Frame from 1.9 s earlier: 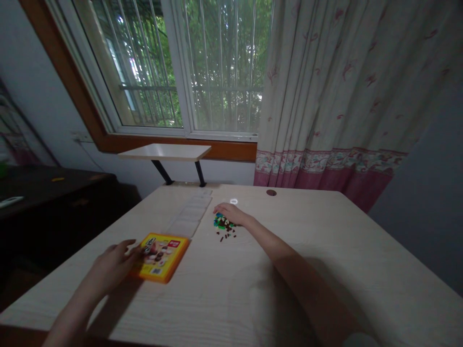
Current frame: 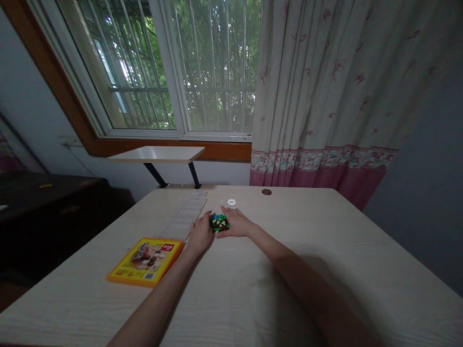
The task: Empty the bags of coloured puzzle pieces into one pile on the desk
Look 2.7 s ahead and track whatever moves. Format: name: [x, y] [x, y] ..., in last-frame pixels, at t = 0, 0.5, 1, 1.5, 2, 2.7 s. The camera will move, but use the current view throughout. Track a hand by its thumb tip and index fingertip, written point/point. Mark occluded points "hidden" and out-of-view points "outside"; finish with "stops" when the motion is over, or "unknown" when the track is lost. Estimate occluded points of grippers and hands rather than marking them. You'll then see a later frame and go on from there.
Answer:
left hand: [208, 229]/[212, 213] [209, 225]/[213, 211] [210, 225]/[216, 212] [183, 244]/[178, 230] [185, 237]/[180, 228] [185, 238]/[180, 228]
right hand: [217, 240]/[221, 207] [218, 240]/[218, 207] [219, 240]/[218, 207] [236, 234]/[235, 215] [220, 227]/[226, 207] [205, 228]/[219, 204]

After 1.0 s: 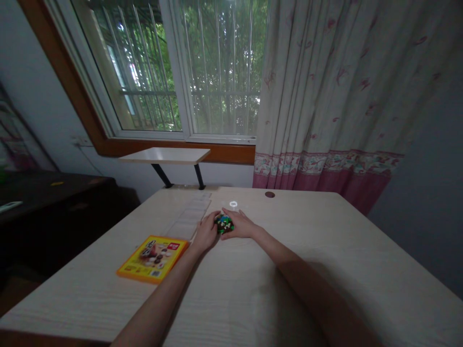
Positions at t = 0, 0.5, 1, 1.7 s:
left hand: [214, 226]/[220, 213] [188, 243]/[183, 229] [190, 237]/[185, 228] [190, 238]/[185, 228]
right hand: [222, 241]/[222, 208] [240, 235]/[239, 216] [224, 228]/[230, 208] [209, 229]/[223, 206]

